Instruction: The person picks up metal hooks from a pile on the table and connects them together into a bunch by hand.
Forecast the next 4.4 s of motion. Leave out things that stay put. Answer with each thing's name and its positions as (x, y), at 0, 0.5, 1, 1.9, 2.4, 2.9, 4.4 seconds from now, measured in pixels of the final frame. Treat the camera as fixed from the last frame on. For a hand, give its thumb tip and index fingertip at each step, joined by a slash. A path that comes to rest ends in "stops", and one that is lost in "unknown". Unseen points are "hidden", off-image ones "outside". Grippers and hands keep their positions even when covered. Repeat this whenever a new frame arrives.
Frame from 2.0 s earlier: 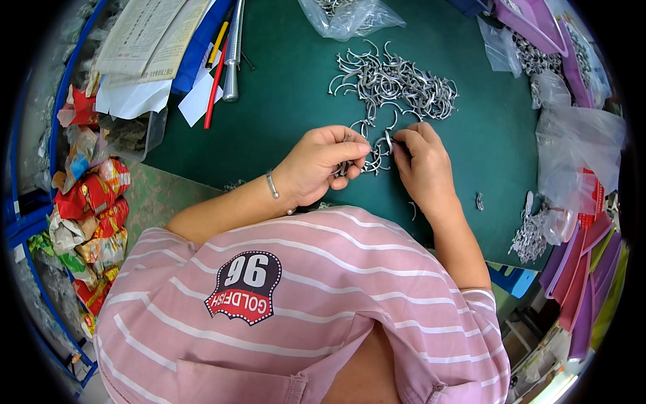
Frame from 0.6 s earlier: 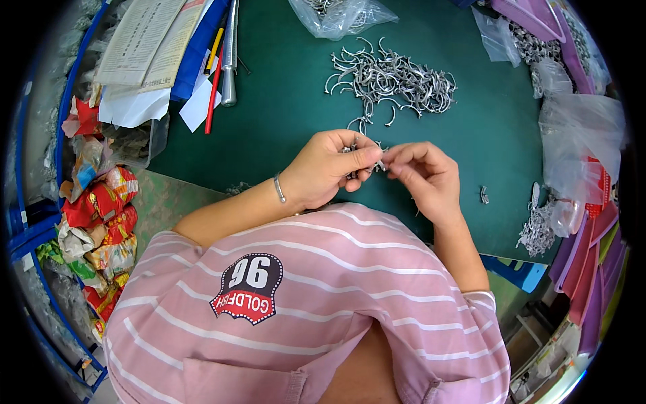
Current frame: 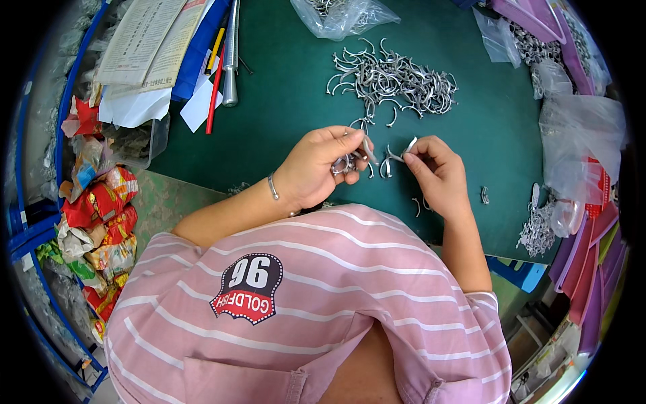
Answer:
bunch of metal hooks: (346, 162) (356, 164) (341, 154) (356, 151) (361, 152) (358, 148) (339, 142)
curved metal hook: (410, 147) (390, 153) hidden hidden hidden hidden hidden
curved metal hook: hidden hidden (384, 174) (384, 174) (386, 174) (396, 152) hidden
left hand: (356, 129)/(367, 149) (367, 129)/(378, 148) (351, 124)/(357, 134) (372, 139)/(375, 142) (380, 164)/(379, 159) (379, 157)/(378, 153) (352, 126)/(358, 133)
right hand: (409, 158)/(411, 156) (391, 169)/(391, 165) (401, 167)/(404, 161) (406, 175)/(409, 169) (391, 179)/(397, 170) (398, 164)/(409, 164) (371, 161)/(374, 154)

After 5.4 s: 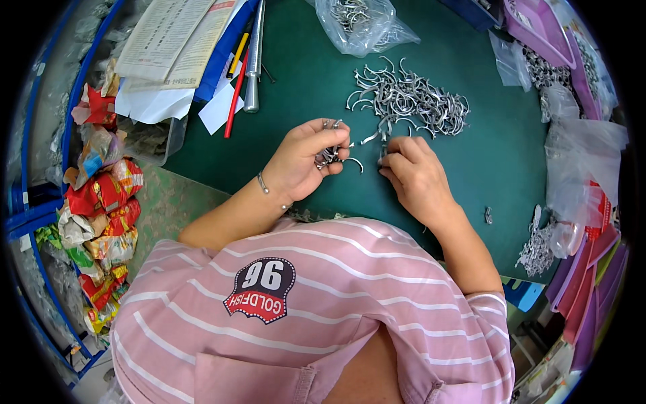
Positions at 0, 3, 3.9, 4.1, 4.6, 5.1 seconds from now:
bunch of metal hooks: hidden hidden (365, 138) (362, 137) (373, 143) (340, 133)
curved metal hook: hidden (390, 172) (390, 172) (390, 172) (390, 172) (366, 154)
left hand: (341, 130)/(348, 132) (367, 147)/(371, 138) (360, 126)/(366, 135) (356, 124)/(363, 132) (369, 142)/(375, 143) (341, 134)/(344, 133)
right hand: (390, 170)/(389, 163) (444, 202)/(451, 196) (388, 137)/(394, 131) (389, 139)/(393, 135) (387, 156)/(387, 154) (380, 158)/(384, 157)

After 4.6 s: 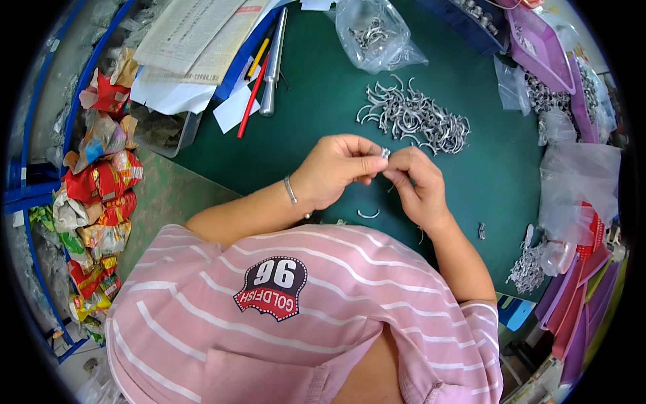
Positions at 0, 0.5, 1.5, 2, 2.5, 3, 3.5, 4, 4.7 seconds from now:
bunch of metal hooks: (380, 155) (349, 143) (344, 166) (351, 167) (349, 167) (347, 167) (344, 166) (335, 163) (379, 175)
curved metal hook: (391, 188) (373, 165) (392, 182) (396, 178) hidden hidden hidden hidden hidden
curved metal hook: (368, 216) (368, 216) (368, 216) (368, 216) (368, 216) (393, 199) hidden hidden hidden
curved metal hook: hidden hidden hidden hidden hidden hidden hidden (428, 146) (396, 175)
left hand: (376, 154)/(381, 155) (351, 144)/(353, 144) (356, 157)/(364, 150) (371, 159)/(378, 160) (369, 154)/(372, 156) (375, 173)/(379, 177) (354, 141)/(349, 159) (352, 135)/(357, 145) (393, 176)/(395, 177)
right hand: (391, 168)/(391, 166) (384, 170)/(388, 169) (407, 191)/(408, 186) (404, 192)/(405, 186) (418, 222)/(418, 218) (397, 211)/(399, 207) (384, 143)/(373, 118) (439, 167)/(437, 159) (402, 188)/(402, 181)

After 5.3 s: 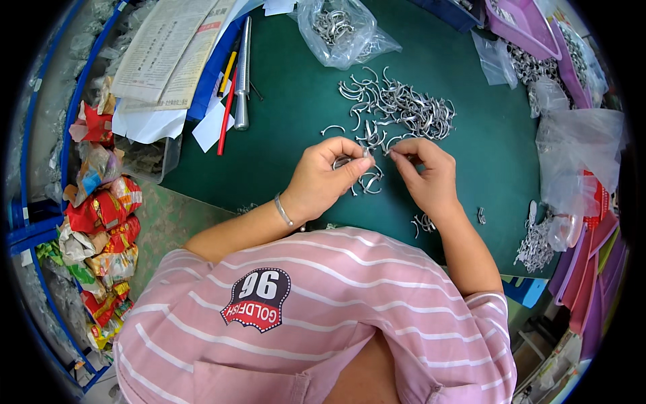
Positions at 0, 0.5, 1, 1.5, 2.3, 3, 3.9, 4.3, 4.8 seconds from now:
bunch of metal hooks: (345, 162) (353, 166) (354, 160) (358, 173) (343, 158) (347, 158) (346, 163) (340, 160) (363, 170)
curved metal hook: hidden hidden (388, 161) (384, 185) (463, 208) hidden hidden hidden hidden
curved metal hook: hidden hidden hidden hidden hidden hidden hidden (407, 153) (398, 162)
left hand: (369, 163)/(367, 162) (369, 167)/(372, 166) (369, 162)/(367, 163) (378, 182)/(380, 179) (356, 165)/(363, 162) (362, 165)/(368, 164) (367, 171)/(364, 166) (351, 151)/(357, 150) (377, 171)/(378, 177)
right hand: (396, 155)/(400, 151) (394, 177)/(398, 172) (397, 170)/(404, 165) (387, 190)/(403, 172) (469, 219)/(474, 215) (419, 157)/(420, 152) (382, 152)/(379, 143) (414, 158)/(413, 153) (406, 169)/(408, 161)

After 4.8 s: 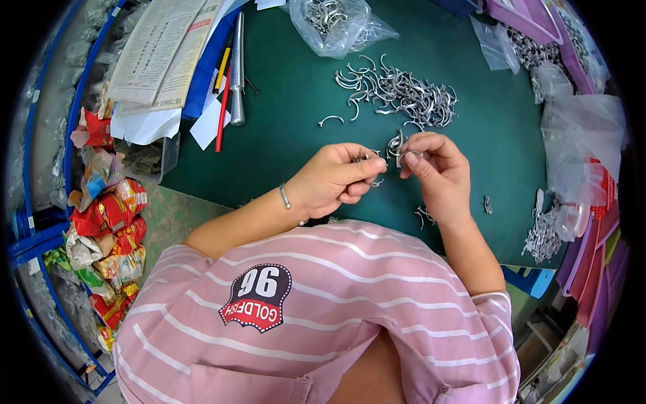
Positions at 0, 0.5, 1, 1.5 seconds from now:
bunch of metal hooks: (363, 161) (356, 160) (342, 155) (352, 159)
curved metal hook: (400, 151) (378, 155) hidden hidden
left hand: (378, 162)/(380, 168) (378, 165)/(380, 159) (356, 148)/(362, 148) (374, 160)/(374, 159)
right hand: (409, 158)/(410, 150) (404, 151)/(405, 139) (398, 150)/(401, 145) (396, 166)/(393, 159)

